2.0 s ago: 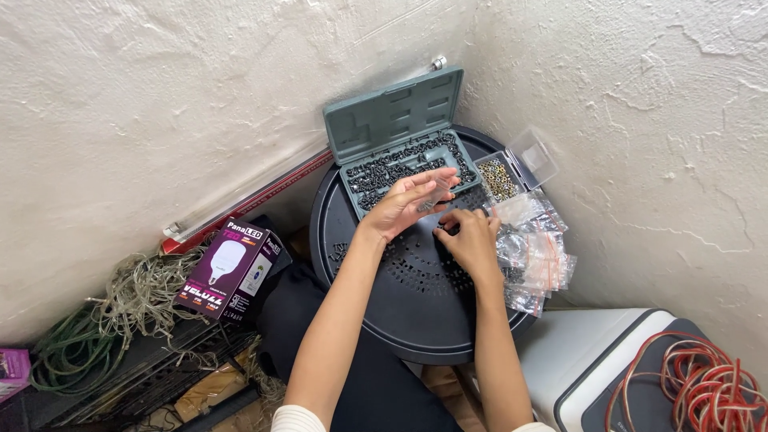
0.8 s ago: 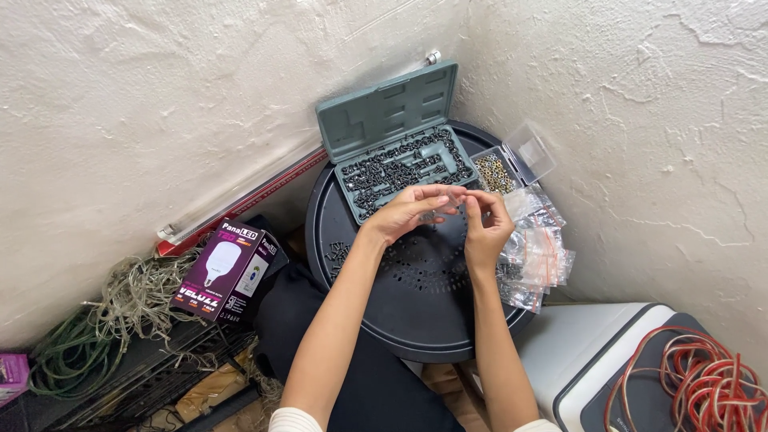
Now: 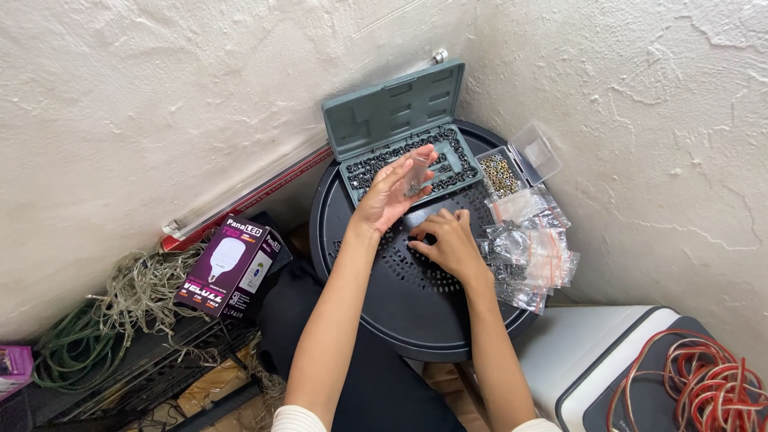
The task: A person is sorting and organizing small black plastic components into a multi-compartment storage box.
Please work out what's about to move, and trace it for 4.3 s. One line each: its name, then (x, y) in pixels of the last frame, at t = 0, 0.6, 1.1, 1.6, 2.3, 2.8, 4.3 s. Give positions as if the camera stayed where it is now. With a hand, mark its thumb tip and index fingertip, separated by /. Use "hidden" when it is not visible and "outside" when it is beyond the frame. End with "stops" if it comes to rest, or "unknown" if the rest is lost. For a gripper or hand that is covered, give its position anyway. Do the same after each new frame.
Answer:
small clear zip bag: (415, 175) (417, 176) (423, 183) (442, 213) (423, 182) (408, 167) (452, 199)
left hand: (410, 160)/(427, 147) (412, 162)/(428, 148) (425, 169)/(439, 158) (457, 206)/(469, 198) (415, 167)/(438, 155) (392, 152)/(415, 138) (453, 207)/(461, 206)
right hand: (412, 244)/(411, 236) (418, 241)/(419, 237) (444, 210)/(452, 216) (469, 198)/(478, 216) (455, 202)/(458, 203) (433, 232)/(437, 227) (459, 189)/(463, 196)

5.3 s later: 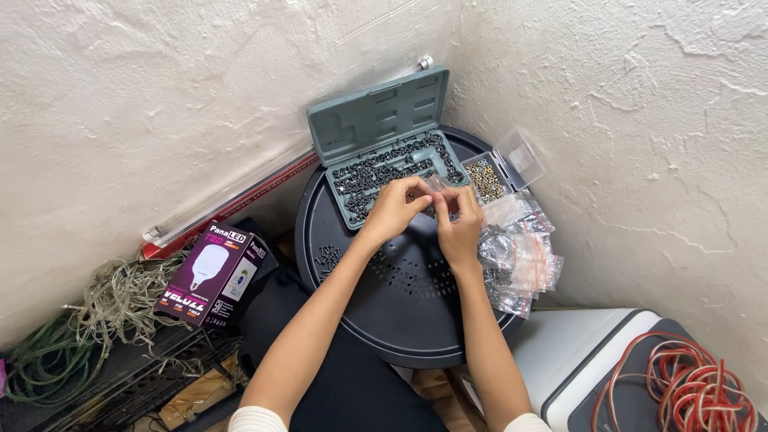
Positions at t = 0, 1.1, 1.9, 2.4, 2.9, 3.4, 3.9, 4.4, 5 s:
small clear zip bag: (436, 193) (427, 189) (427, 187) (421, 182) (423, 190) (423, 187) (426, 197) (431, 201) (437, 207)
left hand: (432, 200)/(436, 193) (423, 189)/(422, 185) (432, 199)/(431, 194) (430, 205)/(429, 191) (428, 206)/(428, 193) (429, 205)/(431, 193) (431, 207)/(431, 198) (430, 197)/(435, 196) (437, 193)/(442, 191)
right hand: (436, 191)/(438, 196) (428, 201)/(435, 196) (443, 195)/(442, 191) (435, 198)/(438, 193) (429, 206)/(432, 202) (433, 204)/(432, 205) (438, 199)/(436, 198) (431, 196)/(434, 196) (447, 191)/(445, 192)

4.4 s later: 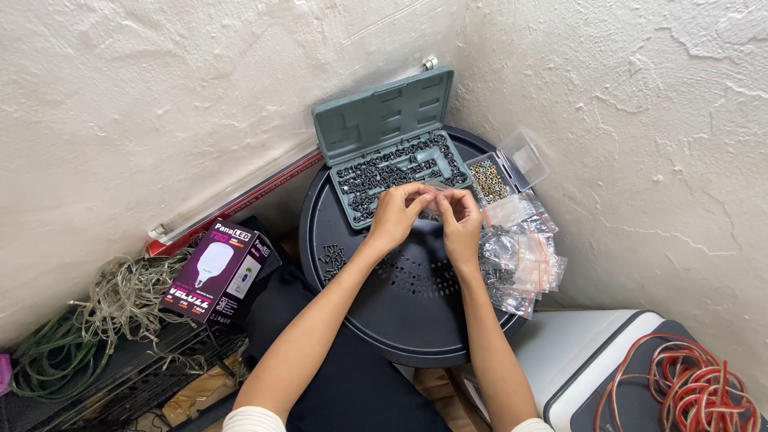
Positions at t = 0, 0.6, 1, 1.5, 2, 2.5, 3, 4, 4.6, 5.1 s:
left hand: (433, 195)/(438, 195) (440, 191)/(445, 190) (434, 191)/(440, 191) (435, 194)/(435, 192) (439, 197)/(437, 194) (436, 192)/(438, 193) (434, 192)/(436, 191) (438, 223)/(436, 211) (437, 203)/(435, 203) (437, 203)/(435, 200)
right hand: (434, 195)/(436, 195) (450, 190)/(448, 191) (447, 192)/(448, 191) (446, 193)/(446, 195) (439, 194)/(441, 192) (445, 194)/(447, 195) (448, 194)/(447, 195) (463, 191)/(463, 193) (446, 194)/(444, 196) (447, 198)/(442, 201)

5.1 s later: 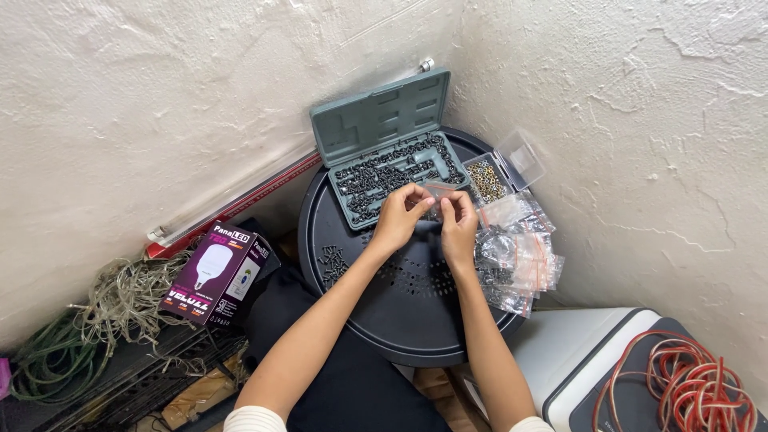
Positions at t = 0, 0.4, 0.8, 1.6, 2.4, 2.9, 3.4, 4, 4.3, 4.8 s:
small clear zip bag: (438, 198) (434, 202) (434, 202) (448, 202) (534, 243) (535, 245) (528, 255) stops
left hand: (434, 203)/(432, 200) (433, 195)/(436, 191) (428, 190)/(434, 192) (442, 211)/(438, 207) (471, 238)/(475, 238) (450, 222)/(457, 221) (338, 225)/(343, 230) (335, 232)/(334, 236) (336, 228)/(335, 235) (344, 235)/(341, 240)
right hand: (444, 198)/(439, 200) (444, 197)/(437, 202) (449, 194)/(440, 196) (453, 192)/(456, 188) (539, 235)/(550, 231) (529, 249)/(567, 235) (381, 265)/(381, 236) (346, 262)/(345, 255) (343, 257)/(345, 255) (349, 254)/(346, 252)

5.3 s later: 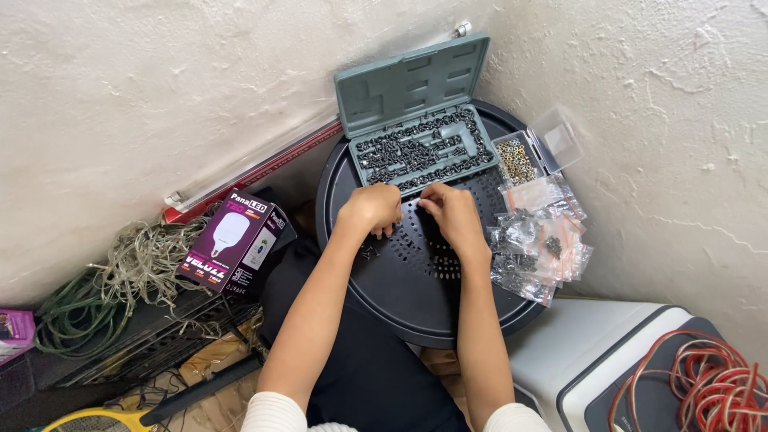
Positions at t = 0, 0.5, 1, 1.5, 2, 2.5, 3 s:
few small black screws: (421, 202) (454, 202) stops
left hand: (395, 219)/(391, 231) (431, 215)/(423, 218) (424, 225)/(438, 203) (444, 250)/(447, 244) (441, 274)/(440, 274) (437, 260)/(445, 241) (426, 231)/(418, 244)
right hand: (421, 202)/(419, 198) (456, 209)/(451, 195) (461, 206)/(458, 192) (463, 202)/(457, 190) stops

